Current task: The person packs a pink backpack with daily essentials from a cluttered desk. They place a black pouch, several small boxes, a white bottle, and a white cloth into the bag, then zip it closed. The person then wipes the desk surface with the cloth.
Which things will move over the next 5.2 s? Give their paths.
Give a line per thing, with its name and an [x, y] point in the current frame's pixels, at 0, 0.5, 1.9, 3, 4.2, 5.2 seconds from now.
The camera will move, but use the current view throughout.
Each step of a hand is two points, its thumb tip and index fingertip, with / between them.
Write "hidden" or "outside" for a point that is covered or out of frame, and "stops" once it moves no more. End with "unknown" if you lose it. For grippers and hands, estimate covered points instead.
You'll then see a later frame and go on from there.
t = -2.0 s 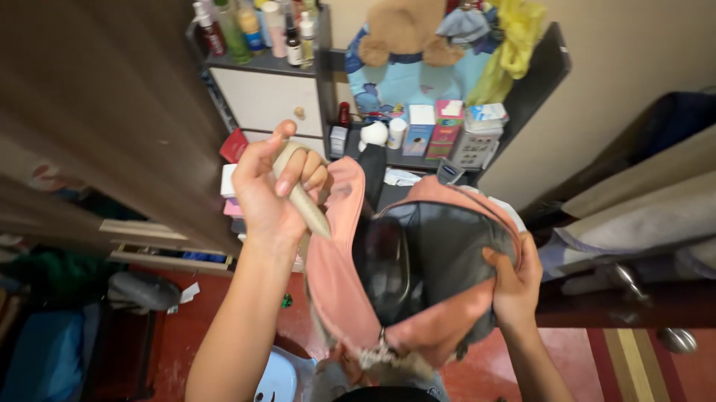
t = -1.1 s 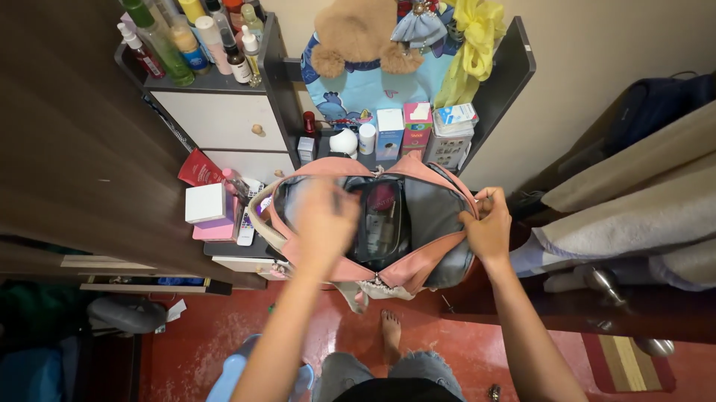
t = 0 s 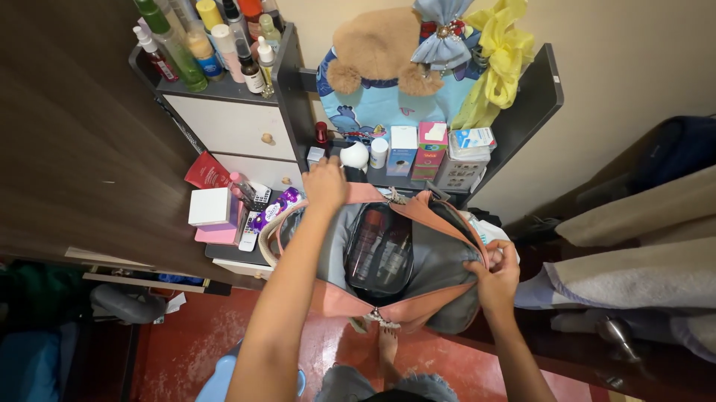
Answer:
pink backpack: [375, 259] [376, 260] [391, 277] [363, 279] [355, 288] [359, 276]
black pouch: [352, 176] [350, 187] [325, 223] [342, 271] [303, 285] [270, 264]
left hand: [340, 170]/[337, 166] [347, 203]/[335, 201] [275, 156]/[261, 184] [341, 213]/[338, 228] [360, 239]/[350, 229] [280, 246]/[282, 250]
right hand: [467, 261]/[485, 247] [470, 242]/[476, 235] [480, 235]/[484, 229] [430, 259]/[434, 237] [349, 277]/[353, 239] [355, 260]/[359, 249]

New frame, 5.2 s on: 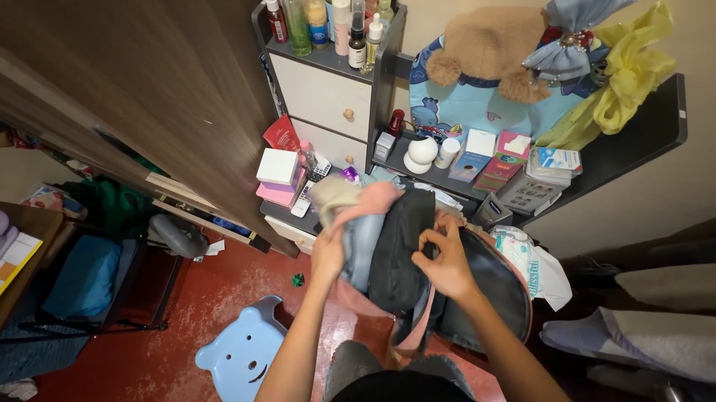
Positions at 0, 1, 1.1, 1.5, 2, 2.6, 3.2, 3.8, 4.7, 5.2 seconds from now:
pink backpack: [414, 274] [406, 246] [404, 248] [409, 249] [418, 262] [424, 266] [414, 259] [432, 216] [412, 223] [407, 219]
left hand: [339, 225]/[338, 229] [336, 220]/[328, 188] [340, 240]/[330, 224] [390, 257]/[370, 245] [401, 262]/[390, 246] [421, 291]/[413, 255] [377, 267]/[372, 218] [375, 170]/[387, 159] [412, 259]/[388, 199] [363, 215]/[363, 174]
right hand: [416, 257]/[424, 248] [406, 211]/[411, 207] [406, 208]/[411, 205] [409, 229]/[424, 199] [421, 282]/[444, 258] [427, 237]/[451, 226] [487, 318]/[503, 301] [532, 197]/[534, 181] [501, 225]/[519, 205] [495, 213]/[508, 198]

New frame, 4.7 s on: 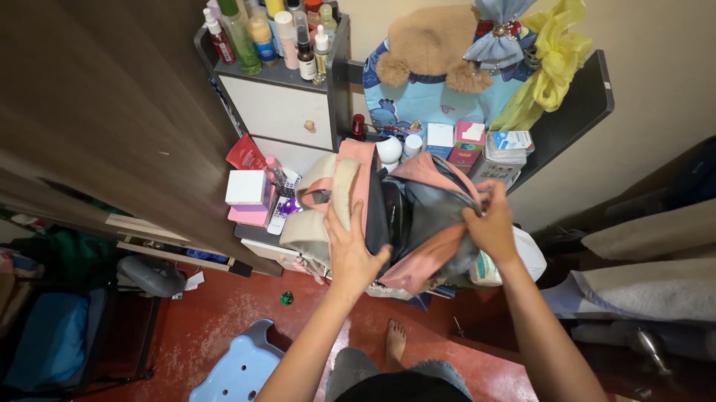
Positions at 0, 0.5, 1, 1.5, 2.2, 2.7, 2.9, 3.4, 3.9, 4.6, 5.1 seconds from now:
pink backpack: [386, 218] [381, 215] [385, 212] [373, 212] [359, 212] [344, 209] [338, 203] [341, 207] [347, 209] [358, 219] [355, 218]
white and purple box: [247, 189] [247, 189] [247, 189] [247, 189] [247, 189] [247, 189] [247, 189] [246, 185] [223, 169] [371, 188] [368, 192]
left hand: [391, 252]/[359, 198] [338, 218]/[331, 178] [330, 197]/[276, 162] [337, 210]/[301, 173] [318, 202]/[297, 172] [308, 205]/[297, 172] [268, 197]/[284, 184] [267, 199]/[235, 169] [228, 183]/[197, 139] [384, 197]/[355, 166] [389, 203]/[362, 166]
right hand: [468, 208]/[481, 186] [461, 197]/[471, 181] [462, 215]/[477, 189] [410, 210]/[411, 174] [406, 214]/[419, 187] [277, 232]/[298, 183] [275, 244]/[294, 191] [279, 250]/[297, 198] [285, 246]/[302, 201] [430, 227]/[449, 219] [450, 193]/[452, 190]

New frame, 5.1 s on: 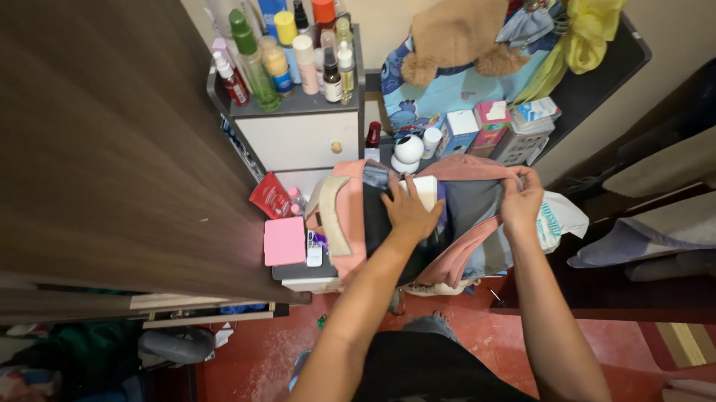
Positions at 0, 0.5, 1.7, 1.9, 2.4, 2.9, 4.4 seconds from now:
pink backpack: [412, 223] [413, 223] [415, 226] [425, 226] [414, 232] [409, 232] [427, 219]
pink box: [284, 241] [281, 240] [264, 257] [331, 255] [441, 241] [435, 231] [443, 239]
left hand: [445, 200]/[406, 170] [288, 238]/[264, 228] [275, 279]/[231, 263] [311, 289]/[293, 247] [437, 248]/[438, 237] [450, 266]/[438, 237] [403, 218]/[381, 188]
right hand: [507, 174]/[508, 171] [509, 172]/[510, 168] [505, 180]/[508, 174] [503, 182]/[507, 174] [495, 203]/[510, 182] [491, 214]/[509, 190] [492, 168]/[501, 155]

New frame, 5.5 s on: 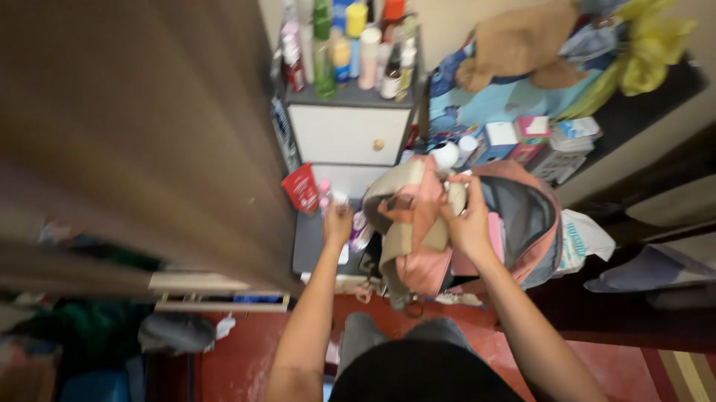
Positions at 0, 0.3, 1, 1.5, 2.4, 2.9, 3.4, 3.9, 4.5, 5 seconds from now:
pink backpack: [461, 229] [475, 224] [477, 232] [482, 249] [470, 246] [490, 242] [492, 236] [483, 230] [478, 234] [491, 250]
purple and white tissue pack: [359, 229] [353, 240] [339, 268] [378, 259] [460, 241] hidden hidden hidden hidden hidden
left hand: [352, 209]/[345, 204] [371, 240]/[362, 220] [332, 271]/[339, 256] [481, 241]/[450, 217] [416, 249]/[402, 231] [483, 222]/[469, 198] [509, 211]/[488, 187] [480, 221]/[470, 186] [475, 213]/[465, 182] [478, 213]/[475, 188]
right hand: [443, 205]/[451, 183] [449, 218]/[457, 191] [444, 214]/[447, 186] [425, 215]/[421, 196] [517, 243]/[547, 210] [480, 213]/[486, 197] [504, 208]/[507, 186] [447, 304]/[448, 299] [446, 282]/[441, 294] [490, 265]/[486, 273]

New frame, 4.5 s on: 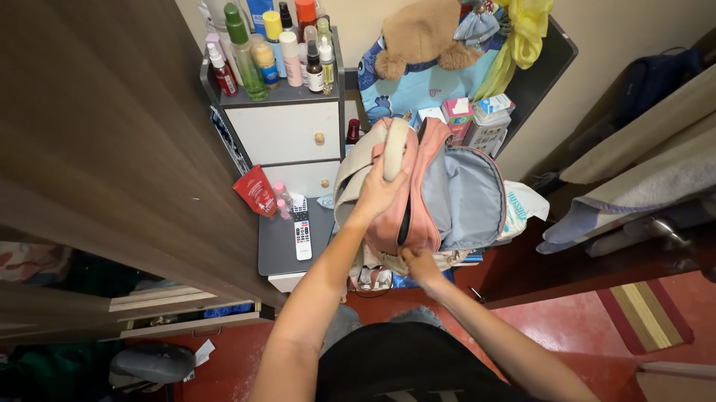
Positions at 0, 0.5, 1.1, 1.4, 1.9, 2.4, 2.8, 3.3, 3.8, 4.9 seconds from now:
pink backpack: [418, 195] [419, 199] [417, 194] [414, 197] [424, 204] [413, 204] [413, 193] [415, 194] [401, 202] [403, 200]
white and teal wipes pack: [524, 209] [524, 209] [524, 209] [524, 209] [524, 209] [524, 209] [524, 209] [524, 209] [524, 209] [519, 193]
left hand: [406, 173]/[394, 148] [402, 168]/[397, 147] [388, 188]/[387, 176] [383, 197]/[383, 196] [366, 206]/[372, 193] [414, 185]/[400, 167] [490, 232]/[455, 195] [471, 224]/[452, 206] [424, 266]/[419, 262] [435, 250]/[438, 256]
right hand: [403, 248]/[401, 261] [423, 214]/[421, 221] [431, 109]/[427, 115] [425, 129]/[420, 127] [418, 138]/[416, 146] [472, 183]/[473, 164] [474, 160]/[474, 151] [467, 151]/[464, 144] [447, 168]/[438, 159] [497, 182]/[511, 166]

